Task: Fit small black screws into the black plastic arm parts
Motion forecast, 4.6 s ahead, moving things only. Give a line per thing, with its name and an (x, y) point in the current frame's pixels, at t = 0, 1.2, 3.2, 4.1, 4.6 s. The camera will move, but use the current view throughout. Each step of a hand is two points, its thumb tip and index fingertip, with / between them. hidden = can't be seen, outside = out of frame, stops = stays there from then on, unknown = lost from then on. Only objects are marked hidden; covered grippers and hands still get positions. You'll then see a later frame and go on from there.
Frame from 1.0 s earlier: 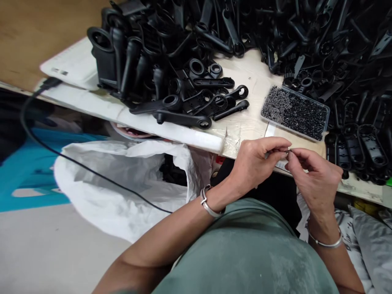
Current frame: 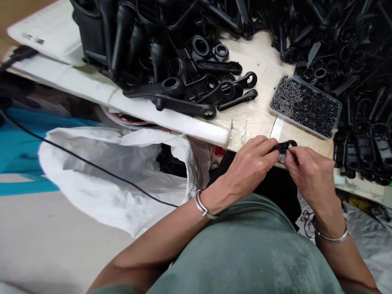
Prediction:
black plastic arm with ring end: (238, 100) (238, 100) (271, 137) (273, 143) (273, 144)
left hand: (274, 152)/(274, 160) (274, 154)/(280, 154) (260, 129)/(255, 140) (265, 150)/(266, 147) (265, 149)/(266, 150)
right hand: (290, 152)/(287, 157) (294, 148)/(295, 154) (344, 140)/(339, 130) (282, 148)/(275, 152) (285, 154)/(280, 160)

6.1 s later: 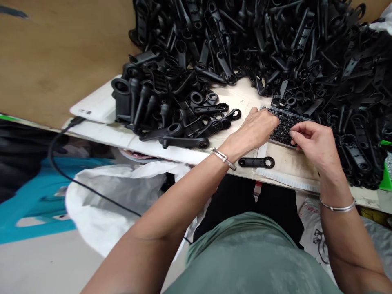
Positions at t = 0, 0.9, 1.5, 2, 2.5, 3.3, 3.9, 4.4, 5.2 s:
black plastic arm with ring end: (257, 163) (257, 163) (257, 163) (259, 164) (259, 167) (258, 167) (258, 167) (257, 166) (266, 176)
small black screw: hidden (280, 147) (277, 150) (279, 161) hidden hidden hidden hidden hidden
left hand: (266, 127)/(269, 134) (287, 151)/(275, 141) (288, 155)/(275, 148) (256, 169)/(263, 163) (256, 169)/(266, 166) (258, 169)/(264, 165) (253, 167)/(262, 167) (257, 170)/(260, 165) (272, 186)/(272, 173)
right hand: (291, 133)/(289, 133) (282, 150)/(286, 144) (280, 153)/(278, 150) (281, 162)/(279, 164) (274, 169)/(270, 169) (272, 167)/(270, 173) (274, 170)/(270, 173) (273, 166)/(277, 155) (275, 172)/(275, 157)

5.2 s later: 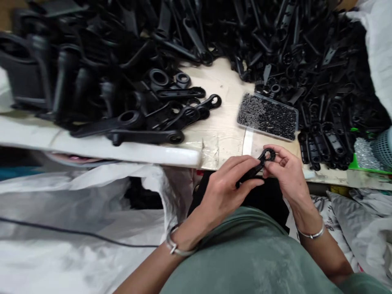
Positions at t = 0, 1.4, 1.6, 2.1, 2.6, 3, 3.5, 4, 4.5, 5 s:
black plastic arm with ring end: hidden (207, 114) (243, 136) (251, 146) (252, 148) (253, 147) (252, 149) stops
left hand: (263, 178)/(262, 165) (209, 115)/(221, 121) (241, 130)/(251, 136) (247, 152)/(252, 152) (248, 154)/(252, 156) (253, 155)/(255, 157) (249, 156)/(254, 157) (248, 152)/(249, 153) (251, 111)/(258, 124) (254, 115)/(260, 121)

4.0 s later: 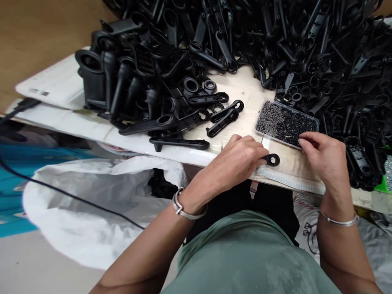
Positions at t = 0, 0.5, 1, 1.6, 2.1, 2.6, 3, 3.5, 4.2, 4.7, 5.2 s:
small black screw: hidden hidden hidden (289, 147) (282, 144) (283, 145) (284, 145) (283, 152) (282, 156) (282, 158) (280, 163)
left hand: (263, 160)/(263, 162) (270, 120)/(275, 133) (272, 124)/(278, 130) (285, 148)/(284, 140) (280, 148)/(281, 141) (278, 152)/(280, 141) (280, 155)/(280, 142) (282, 158)/(281, 144) (279, 159)/(281, 147) (273, 161)/(279, 148) (257, 165)/(266, 165)
right hand: (300, 141)/(296, 137) (294, 130)/(289, 130) (295, 130)/(291, 131) (290, 150)/(292, 145) (284, 150)/(284, 145) (285, 150)/(285, 145) (285, 154)/(287, 150) (282, 154)/(285, 151) (281, 158)/(283, 156) (283, 157)/(283, 154) (282, 165)/(279, 167)

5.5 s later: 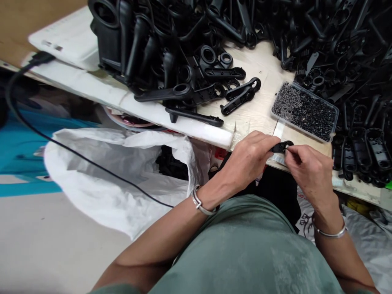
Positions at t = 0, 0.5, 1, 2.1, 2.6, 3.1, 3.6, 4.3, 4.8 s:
black plastic arm with ring end: (279, 147) (277, 148) (277, 146) (276, 145) (276, 146) (283, 148) (293, 153) (293, 153) (353, 158)
left hand: (270, 149)/(280, 149) (270, 150)/(282, 147) (266, 153)/(280, 156) (268, 152)/(278, 158) (268, 152)/(278, 158) (266, 152)/(278, 156) (269, 158)/(290, 159) (263, 159)/(287, 156) (294, 171)/(322, 155)
right hand: (291, 151)/(286, 154) (289, 151)/(287, 158) (290, 150)/(288, 156) (295, 154)/(288, 159) (293, 149)/(287, 150) (296, 151)/(295, 143) (300, 155)/(298, 140) (296, 154)/(296, 141) (360, 148)/(352, 130)

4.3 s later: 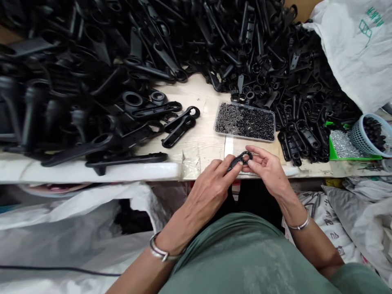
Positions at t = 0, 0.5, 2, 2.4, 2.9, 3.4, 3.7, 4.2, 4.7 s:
black plastic arm with ring end: (238, 162) (272, 151) hidden hidden hidden hidden hidden hidden hidden
black plastic arm with ring end: (179, 131) (179, 131) (212, 146) (226, 158) stops
small black screw: hidden hidden hidden hidden hidden hidden hidden (242, 137) (250, 140)
left hand: (220, 175)/(242, 164) (245, 176)/(258, 155) (196, 147)/(198, 160) (215, 156)/(215, 167) (211, 129)/(214, 141) (221, 120)/(227, 131) (224, 118)/(230, 126) (234, 135)/(230, 130) (235, 141)/(234, 140)
right hand: (245, 160)/(245, 148) (284, 140)/(279, 126) unknown

